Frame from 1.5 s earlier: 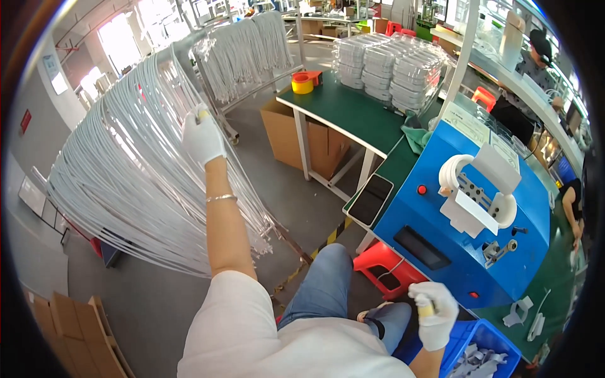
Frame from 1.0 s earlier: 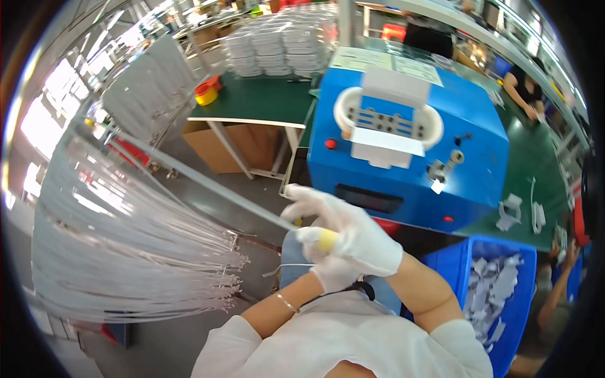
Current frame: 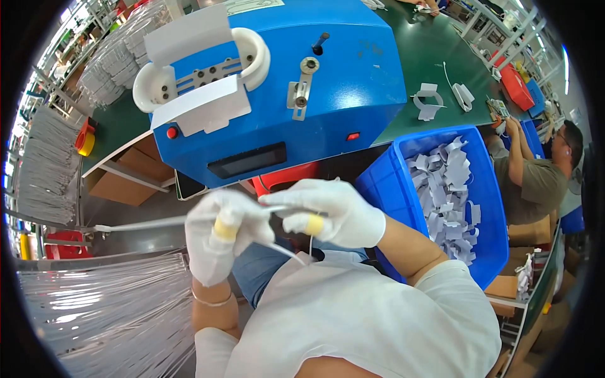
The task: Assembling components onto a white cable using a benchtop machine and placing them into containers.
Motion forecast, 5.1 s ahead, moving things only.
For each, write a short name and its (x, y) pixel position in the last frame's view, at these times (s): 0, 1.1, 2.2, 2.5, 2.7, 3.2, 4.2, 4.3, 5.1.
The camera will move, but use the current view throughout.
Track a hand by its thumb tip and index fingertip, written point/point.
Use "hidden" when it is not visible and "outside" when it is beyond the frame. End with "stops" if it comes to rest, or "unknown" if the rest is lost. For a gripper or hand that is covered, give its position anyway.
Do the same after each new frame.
white cable: (269, 210) (361, 76) (373, 60) (358, 66) (341, 63) (329, 62) (266, 38) (243, 38) (254, 33)
white cardboard cable holder: (199, 77) (199, 77) (199, 77) (199, 77) (199, 77) (199, 77) (199, 77) (199, 77) (213, 69)
left hand: (219, 205)/(237, 213) (167, 107)/(160, 113) (289, 236)/(295, 226) (302, 233)/(303, 218) (294, 232)/(292, 217) (305, 232)/(309, 225) (186, 17)/(208, 11) (156, 43)/(172, 34) (175, 58)/(176, 47)
right hand: (295, 220)/(280, 191) (437, 85)/(433, 90) (438, 78)/(435, 83) (414, 92)/(413, 98) (391, 96)/(392, 106) (394, 90)/(393, 111) outside outside (201, 18)/(211, 29)

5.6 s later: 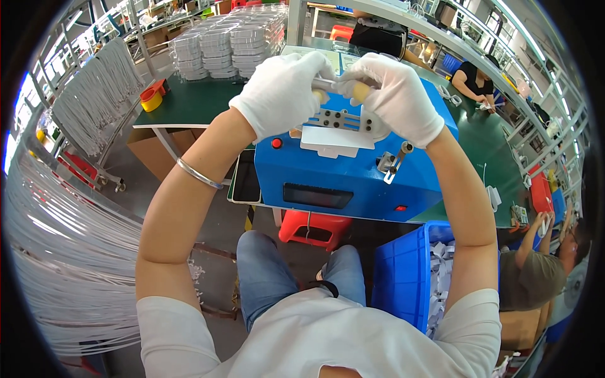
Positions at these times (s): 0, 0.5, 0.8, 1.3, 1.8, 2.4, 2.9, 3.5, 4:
white cable: (340, 94) (342, 94) (339, 92) (323, 84) (455, 126) (478, 167) stops
white cardboard cable holder: (337, 113) (339, 113) (339, 113) (337, 116) (430, 105) (481, 167) stops
white cardboard cable holder: hidden hidden hidden hidden hidden (454, 197) (439, 155) (356, 126) (336, 110)
left hand: (321, 93)/(324, 74) (321, 86)/(322, 77) (310, 83)/(317, 65) (278, 135)/(288, 122) (361, 243)/(344, 144) (305, 222)/(300, 196) (408, 142)/(398, 100) (312, 100)/(317, 84) (300, 82)/(295, 71)
right hand: (352, 88)/(343, 80) (349, 83)/(347, 80) (334, 82)/(340, 91) (357, 107)/(347, 90) (462, 117)/(450, 108) (468, 193)/(468, 201) (488, 146)/(501, 95) (402, 118)/(404, 92) (386, 111)/(379, 101)

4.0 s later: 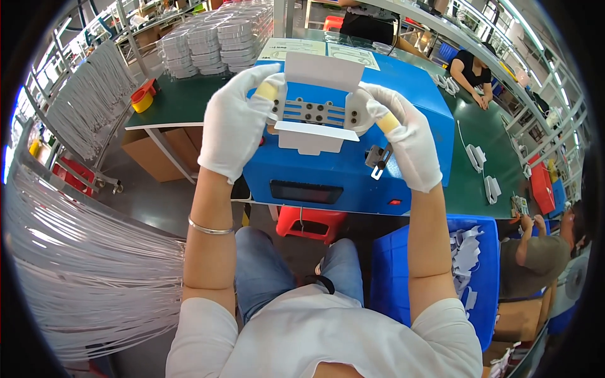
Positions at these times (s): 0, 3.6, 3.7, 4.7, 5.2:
white cardboard cable holder: hidden hidden hidden (438, 291) (449, 277)
left hand: (275, 78)/(272, 67) (239, 270)/(235, 259) (236, 270)/(232, 259) (248, 252)/(248, 241) (423, 262)/(436, 231)
right hand: (371, 103)/(365, 92) (432, 347)/(425, 354) (410, 346)/(403, 350) (446, 299)/(448, 290) (459, 244)/(458, 223)

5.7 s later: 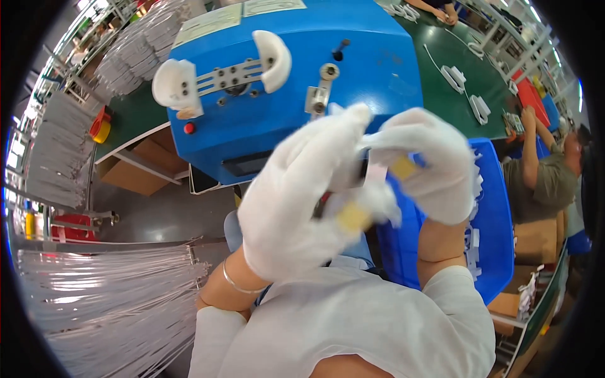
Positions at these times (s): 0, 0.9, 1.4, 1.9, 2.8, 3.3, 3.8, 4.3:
white cardboard cable holder: (373, 170) (203, 72) (210, 71) stops
white cable: hidden hidden hidden hidden (157, 194) (230, 194) (276, 139) (349, 107)
left hand: (355, 184)/(330, 103) (164, 70)/(166, 59) (225, 113)/(243, 113) (59, 249)/(51, 262) (274, 240)/(264, 211) (138, 239)/(165, 235) (153, 132)/(165, 133) (176, 105)/(178, 109)
right hand: (391, 162)/(382, 137) (270, 37)/(275, 27) (231, 23)/(238, 20) (394, 106)/(379, 109) (259, 177)/(260, 173) (427, 137)/(421, 120) (390, 159)/(387, 158) (413, 123)/(410, 125)

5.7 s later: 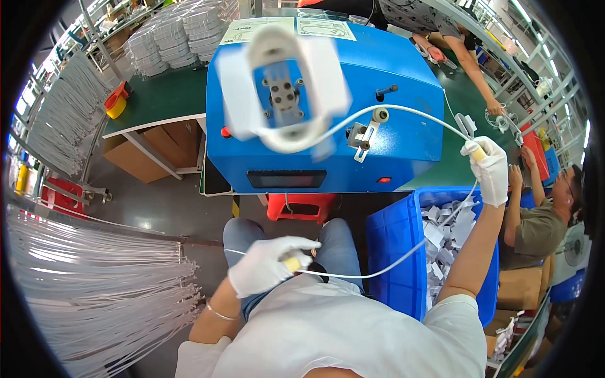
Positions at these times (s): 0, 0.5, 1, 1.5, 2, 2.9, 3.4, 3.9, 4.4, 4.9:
white cable: (406, 110) (397, 116) (382, 108) (346, 112) (332, 64) (323, 61) (283, 69) (278, 70) (264, 66) (243, 60)
left hand: (303, 261)/(313, 244) (314, 258)/(317, 245) (323, 262)/(330, 253) (293, 216)/(310, 200) (271, 31)/(288, 32) (267, 59)/(270, 54) (266, 70)/(270, 45) (264, 63)/(268, 46) (231, 57)/(223, 41) (218, 128)/(219, 107)
right hand: (469, 141)/(467, 146) (432, 146)/(429, 153) (436, 149)/(432, 164) (422, 112)/(423, 112) (316, 7)/outside (305, 42)/(300, 39) (309, 60)/(291, 48) (307, 57)/(288, 46) (283, 54)/(293, 58) (308, 76)/(301, 64)

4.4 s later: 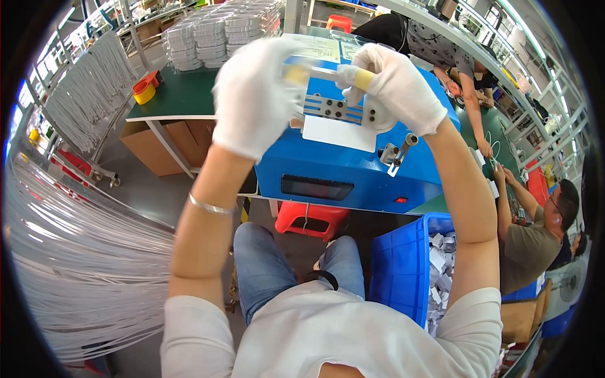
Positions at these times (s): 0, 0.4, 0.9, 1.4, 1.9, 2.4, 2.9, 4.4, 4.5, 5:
white cardboard cable holder: (338, 106) (339, 107) (365, 107) (480, 180) stops
white cable: (331, 80) (309, 72) (388, 161) (477, 185) stops
white cardboard cable holder: hidden hidden hidden (436, 258) (461, 236) (392, 134) (340, 98) (344, 101) stops
left hand: (300, 66)/(296, 50) (276, 125)/(277, 107) (350, 226)/(322, 114) (315, 227)/(301, 180) (362, 251)/(361, 238) (340, 114)/(343, 91) (290, 67)/(280, 54) (40, 180)/(25, 191) (39, 183)/(26, 190) (71, 217)/(85, 207)
right hand: (343, 73)/(347, 78) (360, 96)/(353, 85) (419, 98)/(401, 91) (469, 221)/(470, 217) (472, 240)/(474, 240) (425, 165)/(416, 166) (394, 98)/(388, 88) (390, 149)/(381, 140) (388, 152)/(380, 143) (361, 185)/(351, 164)

